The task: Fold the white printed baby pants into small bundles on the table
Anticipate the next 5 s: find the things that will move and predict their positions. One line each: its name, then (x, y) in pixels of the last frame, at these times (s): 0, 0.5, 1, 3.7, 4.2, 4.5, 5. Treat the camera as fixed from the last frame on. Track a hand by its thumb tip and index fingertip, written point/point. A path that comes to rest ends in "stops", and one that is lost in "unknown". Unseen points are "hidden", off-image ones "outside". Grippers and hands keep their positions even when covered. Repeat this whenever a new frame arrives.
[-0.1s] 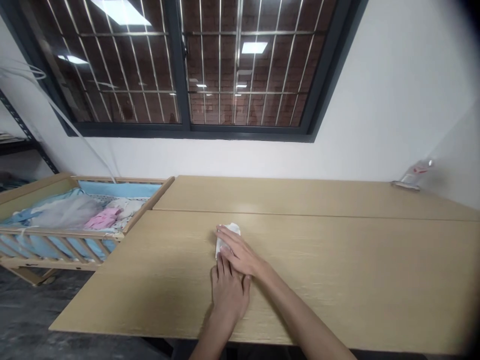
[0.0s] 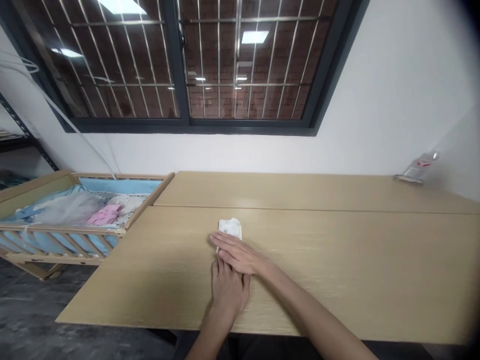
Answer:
white printed baby pants: (229, 234) (228, 237) (231, 236) outside (197, 317) (240, 258) (238, 256)
left hand: (244, 269)/(235, 250) (245, 267)/(231, 248) (221, 240)/(211, 241) unknown
right hand: (220, 254)/(210, 238) (226, 232)/(223, 221) (242, 213)/(239, 213) outside (258, 279)/(244, 276) (276, 220)/(265, 214) (257, 233)/(249, 226)

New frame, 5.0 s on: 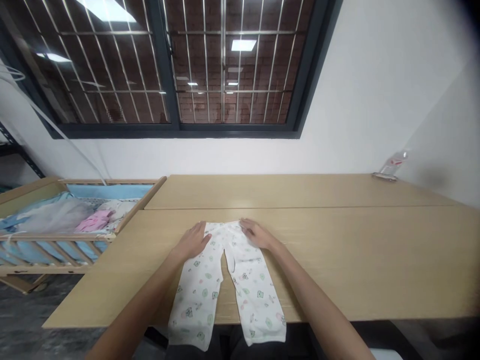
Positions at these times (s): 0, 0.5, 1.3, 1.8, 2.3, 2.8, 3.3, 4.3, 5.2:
white printed baby pants: (227, 254) (227, 244) (229, 245) (230, 246) (221, 247) (206, 255) (200, 263) (203, 251) (200, 263)
left hand: (209, 234)/(206, 223) (212, 224)/(206, 215) (279, 300)/(266, 291) (279, 302)/(271, 299) (254, 279)/(252, 299) (208, 282)/(206, 308) (178, 292)/(172, 314) (193, 326)/(196, 310) (191, 323)/(197, 300)
right hand: (244, 230)/(237, 224) (242, 219)/(237, 214) (240, 210)/(245, 213) (242, 212)/(244, 213) (241, 207)/(244, 207) (214, 205)/(214, 203) (202, 211)/(200, 210) (174, 311)/(160, 291) (202, 219)/(198, 210)

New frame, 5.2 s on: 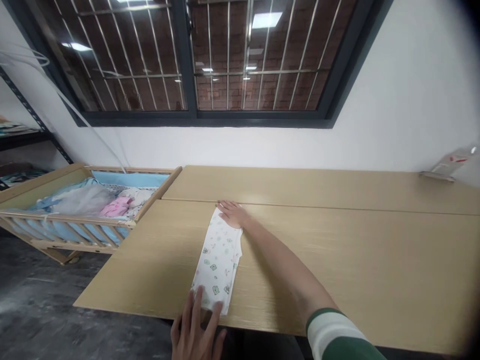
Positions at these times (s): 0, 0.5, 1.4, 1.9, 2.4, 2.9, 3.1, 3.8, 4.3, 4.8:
white printed baby pants: (219, 259) (220, 257) (233, 276) (230, 243) (233, 242) (229, 236) (228, 232) (227, 243) (228, 240) (234, 240)
left hand: (211, 321)/(218, 299) (199, 304)/(205, 281) (207, 328)/(221, 324) (218, 218)/(220, 217) (223, 226)/(222, 217) (239, 281)/(234, 266) (241, 280)/(236, 264) (241, 279)/(236, 259) (211, 264)/(217, 263) (218, 249)/(222, 250)
right hand: (220, 213)/(216, 204) (224, 251)/(216, 244) (254, 329)/(240, 322) (239, 218)/(239, 214) (238, 216)/(237, 212) (209, 270)/(197, 256) (214, 256)/(204, 244) (223, 225)/(218, 212) (240, 267)/(236, 253) (251, 250)/(244, 250)

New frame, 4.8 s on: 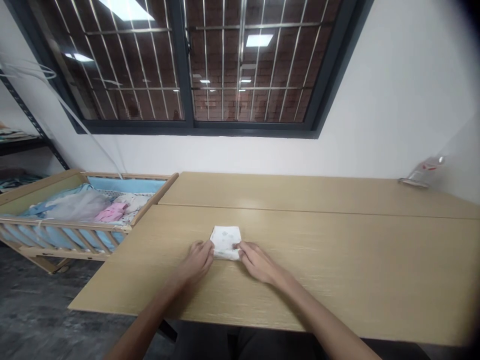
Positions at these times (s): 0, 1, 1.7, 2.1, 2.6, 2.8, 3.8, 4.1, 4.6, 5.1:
white printed baby pants: (226, 242) (222, 229) (226, 236) (227, 237) (230, 232) (230, 229) (234, 242) (229, 241) (231, 236) (233, 243)
left hand: (210, 250)/(214, 252) (224, 224)/(217, 209) (226, 240)/(215, 224) (227, 246)/(223, 227) (217, 234)/(221, 229) (219, 229)/(215, 220) (227, 241)/(227, 241) (244, 271)/(233, 251) stops
right hand: (241, 251)/(235, 251) (228, 234)/(228, 217) (232, 239)/(236, 224) (234, 237)/(234, 221) (241, 237)/(235, 227) (243, 225)/(247, 213) (240, 223)/(241, 213) (232, 237)/(228, 219) (225, 249)/(217, 236) (228, 231)/(225, 217)

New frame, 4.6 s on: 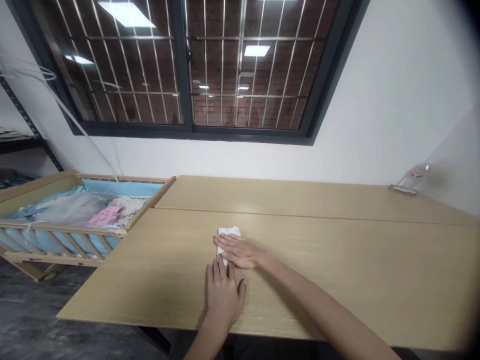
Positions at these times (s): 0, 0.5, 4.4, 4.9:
white printed baby pants: (228, 241) (231, 248) outside (220, 291)
right hand: (222, 254)/(214, 240) (225, 236)/(223, 222) outside (266, 226)/(256, 219)

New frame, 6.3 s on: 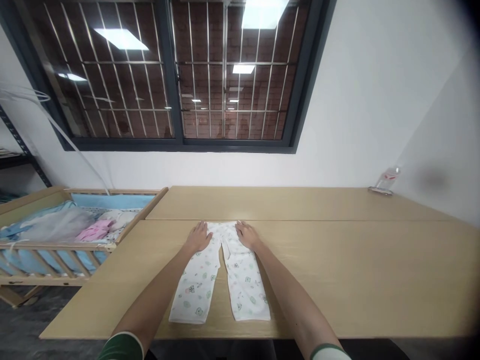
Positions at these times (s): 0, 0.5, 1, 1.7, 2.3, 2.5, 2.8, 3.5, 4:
white printed baby pants: (226, 257) (230, 255) (226, 254) (218, 257) (201, 268) (200, 272) (198, 271) (199, 260) (198, 269)
left hand: (211, 232)/(207, 224) (227, 239)/(224, 235) (279, 310)/(270, 310) (261, 297)/(261, 308) (188, 299)/(185, 320) (174, 307)/(174, 320) (168, 306)/(169, 320) (195, 335)/(194, 315) (197, 337)/(196, 310)
right hand: (239, 230)/(234, 229) (241, 221)/(239, 218) (239, 221)/(240, 222) (235, 216)/(236, 215) (206, 213)/(206, 211) (202, 219)/(201, 217) (201, 218)/(200, 218) (175, 314)/(161, 293) (196, 239)/(192, 231)

